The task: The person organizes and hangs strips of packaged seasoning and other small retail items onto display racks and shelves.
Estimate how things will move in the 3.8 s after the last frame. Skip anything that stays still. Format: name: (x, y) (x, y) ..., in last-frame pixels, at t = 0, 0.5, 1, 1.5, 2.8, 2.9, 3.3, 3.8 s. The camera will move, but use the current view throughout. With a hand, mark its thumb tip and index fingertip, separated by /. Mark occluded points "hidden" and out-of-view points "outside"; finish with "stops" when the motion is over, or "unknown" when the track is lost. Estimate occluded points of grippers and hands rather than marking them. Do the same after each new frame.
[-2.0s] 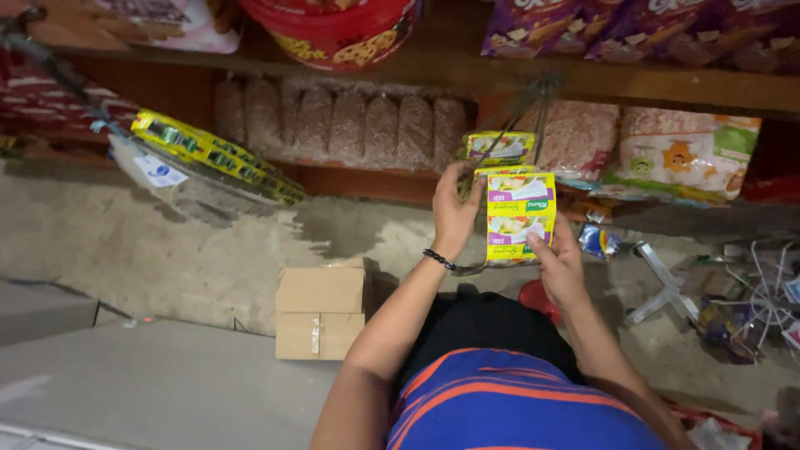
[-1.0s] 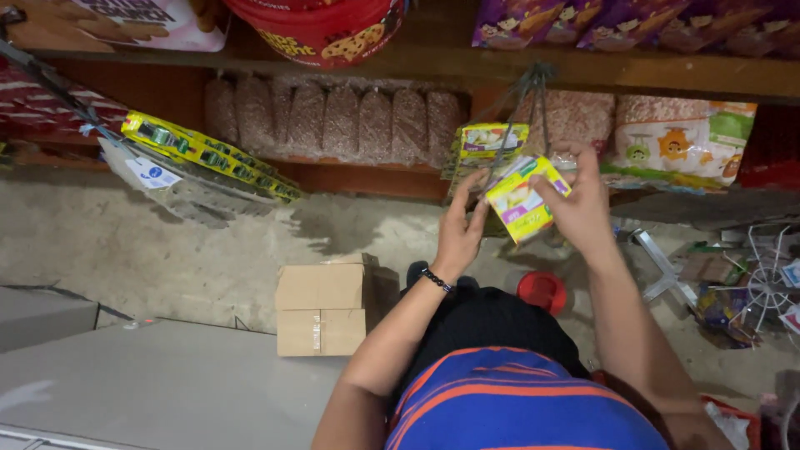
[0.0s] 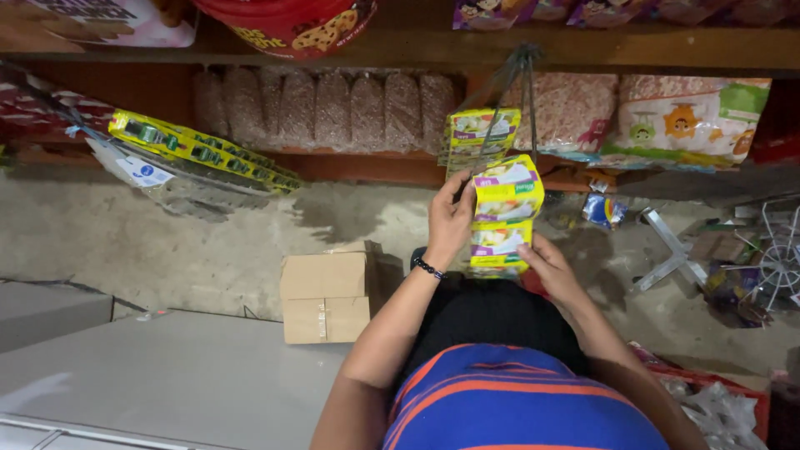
yellow Knorr seasoning sachet strip: (505, 210) (526, 213) (527, 209) (515, 193) (514, 195) (513, 195) (505, 179) (506, 179)
right hand: (521, 249)/(510, 239) (560, 220)/(552, 212) (563, 201)/(562, 190) (532, 163)/(536, 149) (542, 186)/(535, 180) (538, 185)/(535, 177) (530, 179)/(539, 173) (535, 182)/(548, 173)

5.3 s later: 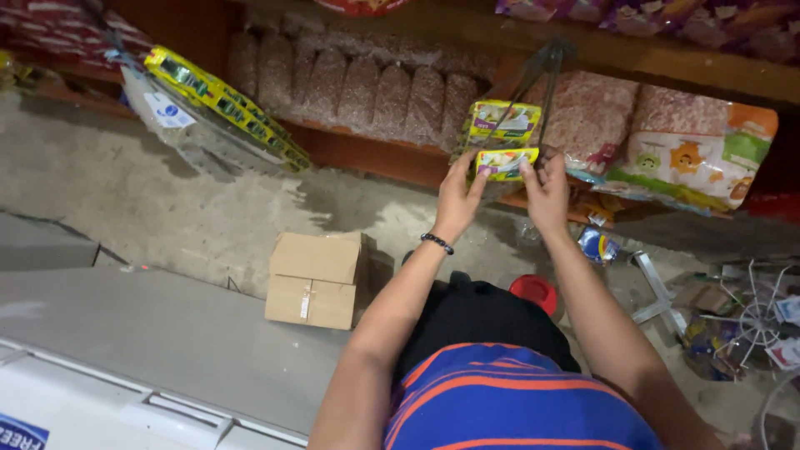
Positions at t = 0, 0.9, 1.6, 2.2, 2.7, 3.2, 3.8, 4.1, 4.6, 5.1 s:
yellow Knorr seasoning sachet strip: (505, 166) (485, 152) stops
yellow Knorr seasoning sachet strip: hidden hidden outside outside outside outside outside outside outside (267, 433)
left hand: (486, 170)/(476, 150) (415, 269)/(415, 257) (300, 444)/(286, 435) outside outside outside outside outside outside outside
right hand: (523, 163)/(531, 151) (451, 288)/(444, 279) (337, 363)/(326, 357) outside outside outside outside outside outside (280, 437)/(269, 424)

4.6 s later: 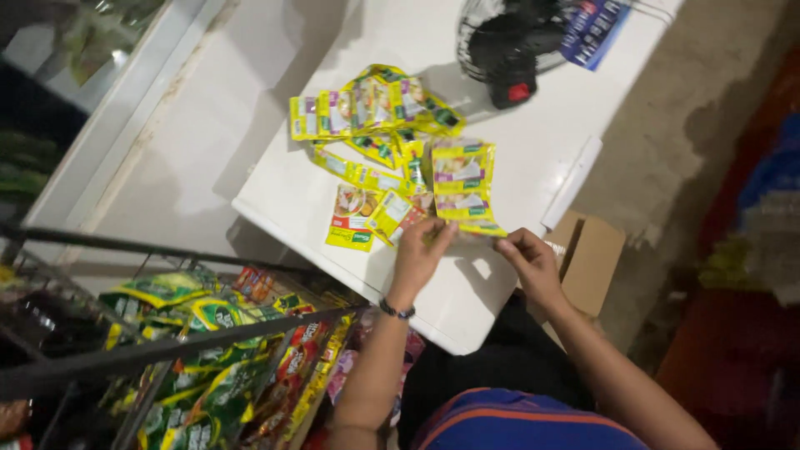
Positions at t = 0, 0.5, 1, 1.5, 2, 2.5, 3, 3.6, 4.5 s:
yellow Knorr seasoning sachet strip: (462, 185) (490, 245) (489, 262) (560, 323) (583, 351) (642, 430) outside outside outside
left hand: (454, 227)/(449, 228) (481, 289)/(485, 297) (482, 271)/(464, 241) (555, 376)/(568, 335) (597, 334)/(615, 342) (682, 447)/(691, 448) outside outside outside
right hand: (500, 247)/(498, 249) (527, 295)/(530, 276) (522, 326)/(526, 289) (607, 304)/(575, 302) (610, 381)/(611, 356) outside outside outside outside

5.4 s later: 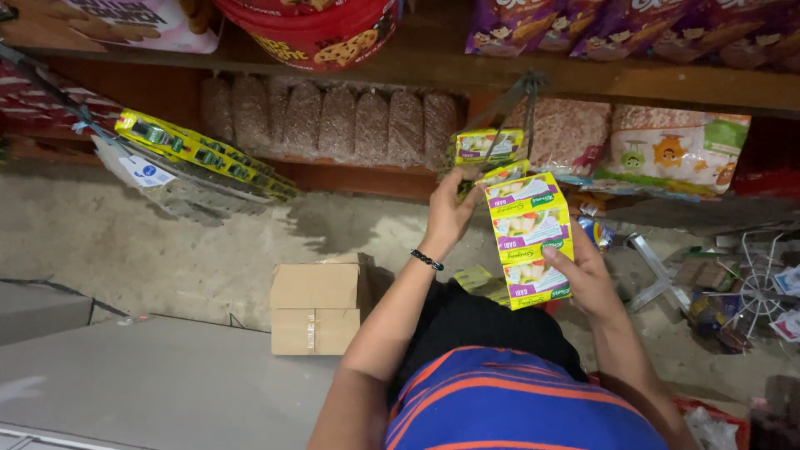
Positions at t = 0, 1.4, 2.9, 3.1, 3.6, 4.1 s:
yellow Knorr seasoning sachet strip: (529, 240) (516, 203) (520, 224) (528, 219) (510, 211) (508, 203)
left hand: (482, 188)/(474, 176) (477, 202)/(473, 172) stops
right hand: (546, 251)/(547, 215) (533, 188)/(541, 162) (554, 230)/(542, 224) (555, 206)/(553, 210) (532, 188)/(543, 175) (522, 175)/(538, 169)

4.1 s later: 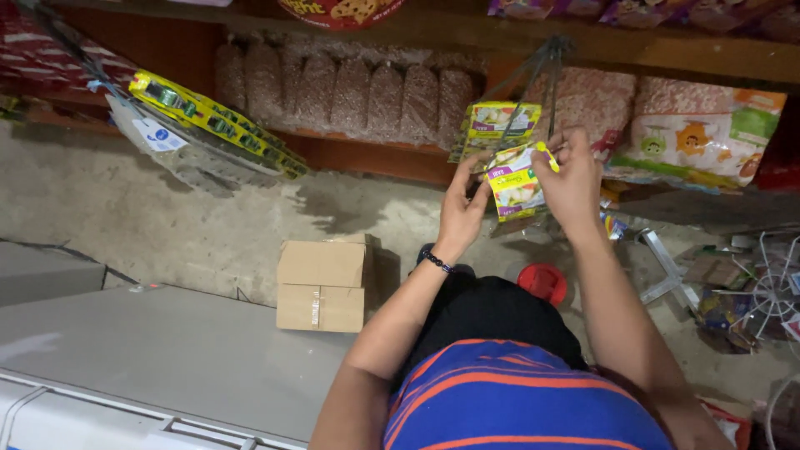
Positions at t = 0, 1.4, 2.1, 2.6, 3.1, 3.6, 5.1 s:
yellow Knorr seasoning sachet strip: (521, 181) (528, 205) (513, 186) (505, 199) (531, 198) (517, 197) (503, 162)
left hand: (491, 183)/(487, 154) (489, 182)/(486, 152) (485, 180)/(486, 170) (481, 174)/(484, 162) (493, 179)/(489, 154) (487, 178)/(486, 154) (474, 160)/(473, 144)
right hand: (539, 153)/(555, 147) (557, 204)/(571, 173) (534, 182)/(554, 168) (517, 238)/(513, 226) (554, 198)/(556, 182) (537, 188)/(545, 170) (524, 207)/(530, 183)

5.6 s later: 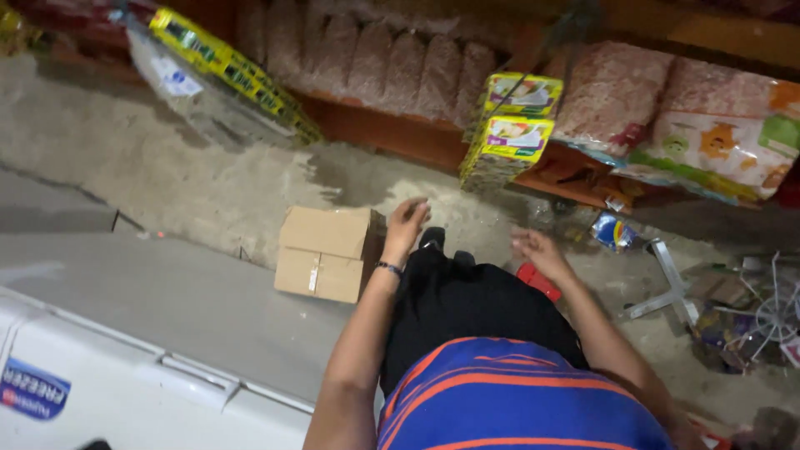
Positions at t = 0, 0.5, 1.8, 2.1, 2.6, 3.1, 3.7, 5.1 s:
yellow Knorr seasoning sachet strip: hidden outside outside outside outside outside outside (314, 331)
left hand: (424, 205)/(426, 200) (399, 283)/(397, 279) outside outside outside outside outside (343, 388)/(340, 372)
right hand: (517, 242)/(513, 232) (530, 277)/(530, 279) outside outside outside outside outside/(181, 448) (323, 298)/(328, 308)

